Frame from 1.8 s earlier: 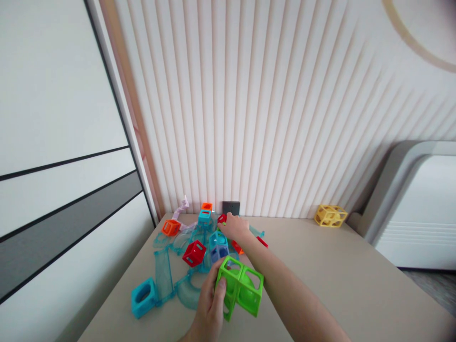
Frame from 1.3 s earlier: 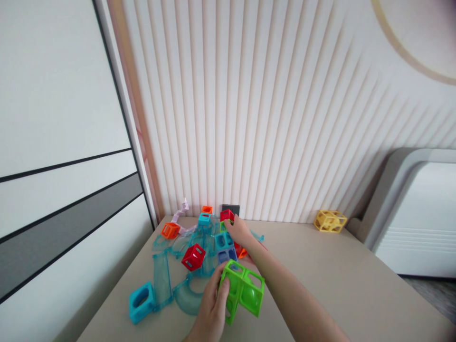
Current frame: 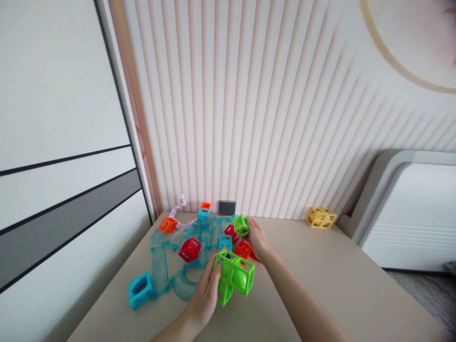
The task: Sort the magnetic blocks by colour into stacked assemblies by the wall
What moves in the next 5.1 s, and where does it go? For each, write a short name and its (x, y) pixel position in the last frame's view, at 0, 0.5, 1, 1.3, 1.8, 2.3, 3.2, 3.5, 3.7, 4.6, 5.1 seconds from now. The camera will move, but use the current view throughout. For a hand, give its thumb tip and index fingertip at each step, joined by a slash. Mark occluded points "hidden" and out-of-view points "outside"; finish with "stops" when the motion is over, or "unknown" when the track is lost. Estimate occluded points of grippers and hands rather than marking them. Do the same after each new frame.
green three-cube magnetic assembly: (233, 274) (216, 251) (228, 260) (221, 254) (214, 249) (217, 251) (220, 254) (224, 254) (231, 259) (231, 272) (229, 270)
green magnetic cube: (242, 225) (251, 248) (241, 274) (235, 265) (242, 256) (235, 262) (237, 271) (240, 271) (241, 277) (243, 294) (240, 295)
left hand: (220, 262)/(225, 253) (206, 252)/(209, 244) (219, 262)/(216, 247) (213, 254)/(211, 243) (208, 251)/(207, 241) (210, 254)/(207, 243) (212, 254)/(211, 243) (214, 255)/(215, 243) (220, 264)/(218, 242) (238, 294)/(224, 246) (235, 283)/(229, 252)
right hand: (247, 215)/(239, 221) (258, 238)/(255, 232) (244, 263)/(240, 245) (236, 264)/(237, 240) (235, 265)/(248, 238) (237, 269)/(236, 248) (242, 270)/(246, 246) (245, 267)/(247, 243) (248, 267)/(250, 242) (246, 273)/(244, 260) (244, 272)/(242, 249)

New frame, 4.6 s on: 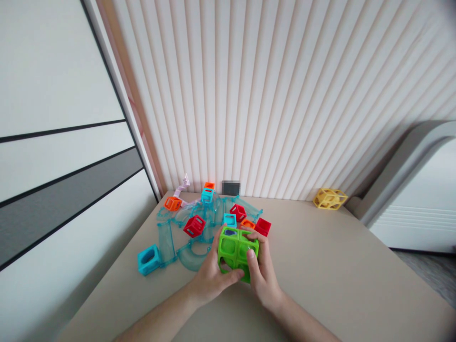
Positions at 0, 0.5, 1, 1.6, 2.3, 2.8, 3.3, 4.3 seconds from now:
green three-cube magnetic assembly: (234, 248) (233, 246) (228, 238) (225, 243) (211, 232) (218, 234) (228, 242) (235, 242)
green magnetic cube: (247, 269) (243, 270) (238, 258) (237, 258) (235, 246) (231, 248) (239, 262) (245, 256)
left hand: (242, 268)/(228, 224) (238, 258)/(232, 230) (231, 248)/(218, 221) (228, 240)/(220, 230) (214, 226)/(209, 219) (221, 231)/(217, 224) (234, 254)/(219, 222) (230, 243)/(230, 227)
right hand: (250, 250)/(248, 237) (248, 249)/(246, 227) (241, 244)/(237, 230) (236, 245)/(231, 231) (237, 260)/(232, 247) (240, 260)/(227, 254) (240, 249)/(242, 223) (249, 241)/(250, 219)

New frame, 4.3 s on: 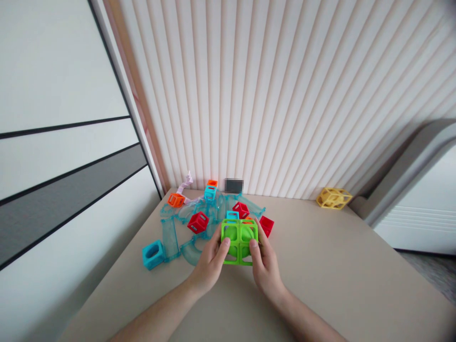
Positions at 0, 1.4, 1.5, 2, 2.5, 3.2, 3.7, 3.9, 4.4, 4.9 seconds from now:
green three-cube magnetic assembly: (238, 238) (238, 235) (238, 236) (242, 238) (241, 239) (237, 230) (249, 236) (256, 234) (284, 211) (341, 210)
green magnetic cube: (248, 253) (248, 247) (248, 248) (252, 250) (251, 251) (242, 235) (253, 248) (261, 246) (291, 218) (348, 214)
left hand: (233, 240)/(234, 224) (220, 232)/(221, 215) (219, 232)/(221, 214) (224, 239)/(234, 223) (230, 242)/(236, 227) (234, 252)/(228, 222) (228, 257)/(229, 230) (227, 253)/(231, 242) (241, 269)/(250, 271) (240, 269)/(250, 274)

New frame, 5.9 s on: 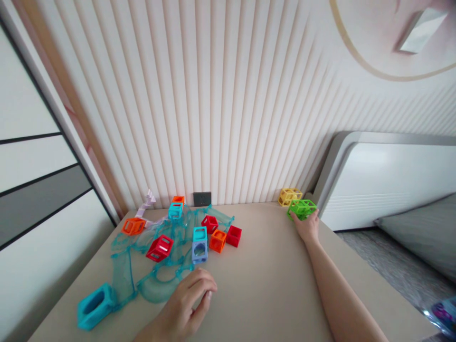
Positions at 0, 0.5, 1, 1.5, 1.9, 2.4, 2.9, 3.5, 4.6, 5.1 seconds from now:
red magnetic cube: (160, 249) (160, 249) (160, 249) (160, 249) (160, 249) (161, 248) (162, 247) (164, 245) (186, 252) (189, 254)
red magnetic cube: (234, 236) (234, 236) (234, 236) (234, 236) (232, 239) (230, 242) (232, 245) (232, 245) (238, 241) (237, 242)
orange magnetic cube: (218, 240) (218, 240) (218, 240) (218, 240) (215, 246) (214, 248) (216, 247) (218, 243) (216, 247) (216, 258)
left hand: (207, 292)/(216, 295) (209, 292)/(218, 295) (193, 257)/(195, 242) (194, 260)/(199, 247) (199, 268)/(206, 255) (174, 253)/(176, 237) (169, 247)/(154, 230) (168, 247)/(163, 234) (189, 259)/(185, 237) (191, 260)/(190, 239)
right hand: (290, 212)/(317, 209) (294, 216)/(298, 206) (213, 252)/(203, 242) (225, 246)/(221, 234) (221, 251)/(217, 247) (231, 244)/(223, 236) (229, 246)/(226, 240) (229, 245)/(227, 245) (233, 239)/(231, 240) (234, 243)/(228, 241)

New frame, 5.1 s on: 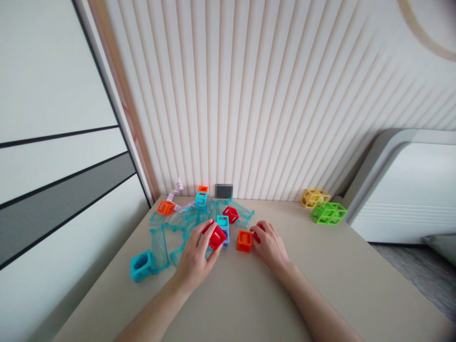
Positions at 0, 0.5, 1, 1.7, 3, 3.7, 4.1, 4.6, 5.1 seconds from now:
red magnetic cube: (216, 237) (218, 237) (218, 237) (234, 261) (227, 253) (224, 253) (228, 260) (227, 256) (230, 255)
red magnetic cube: (258, 234) (262, 229) (264, 229) (261, 237) (249, 240) (244, 239) (241, 247) (238, 239) (236, 236)
left hand: (217, 242)/(218, 223) (218, 243)/(220, 224) (218, 244)/(221, 225) (234, 274)/(237, 252) (227, 257)/(231, 234) (225, 246)/(228, 230) (229, 251)/(229, 231) (229, 251)/(232, 231) (227, 250)/(227, 228)
right hand: (255, 235)/(249, 233) (259, 234)/(254, 233) (259, 232)/(256, 235) (263, 232)/(260, 222) (251, 246)/(249, 224) (249, 242)/(243, 223) (250, 243)/(239, 228) (238, 255)/(240, 224) (240, 250)/(244, 220)

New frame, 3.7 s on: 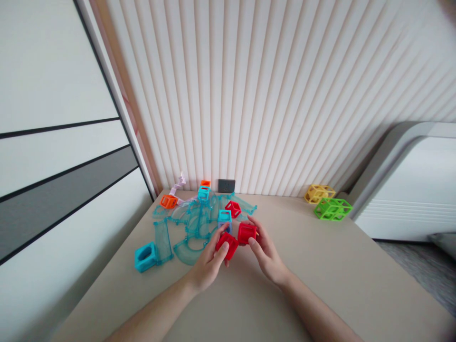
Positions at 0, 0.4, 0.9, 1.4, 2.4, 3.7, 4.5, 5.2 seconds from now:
red magnetic cube: (227, 247) (230, 254) (229, 250) (233, 249) (234, 251) (234, 249) (240, 267) (238, 264)
red magnetic cube: (247, 234) (244, 241) (241, 234) (238, 231) (235, 231) (235, 230) (247, 249) (244, 244)
red magnetic cube: (232, 209) (232, 209) (232, 209) (232, 209) (232, 209) (232, 209) (236, 206) (252, 226)
left hand: (227, 240)/(230, 224) (231, 245)/(232, 226) (232, 246)/(234, 225) (230, 244)/(230, 222) (229, 240)/(233, 227) (229, 240)/(231, 231) (240, 257)/(241, 247) (237, 250)/(239, 243)
right hand: (252, 237)/(246, 218) (253, 238)/(242, 223) (241, 250)/(243, 219) (243, 245)/(247, 215) (243, 247)/(233, 237) (248, 238)/(238, 234) (235, 204)/(233, 200) (256, 218)/(253, 209)

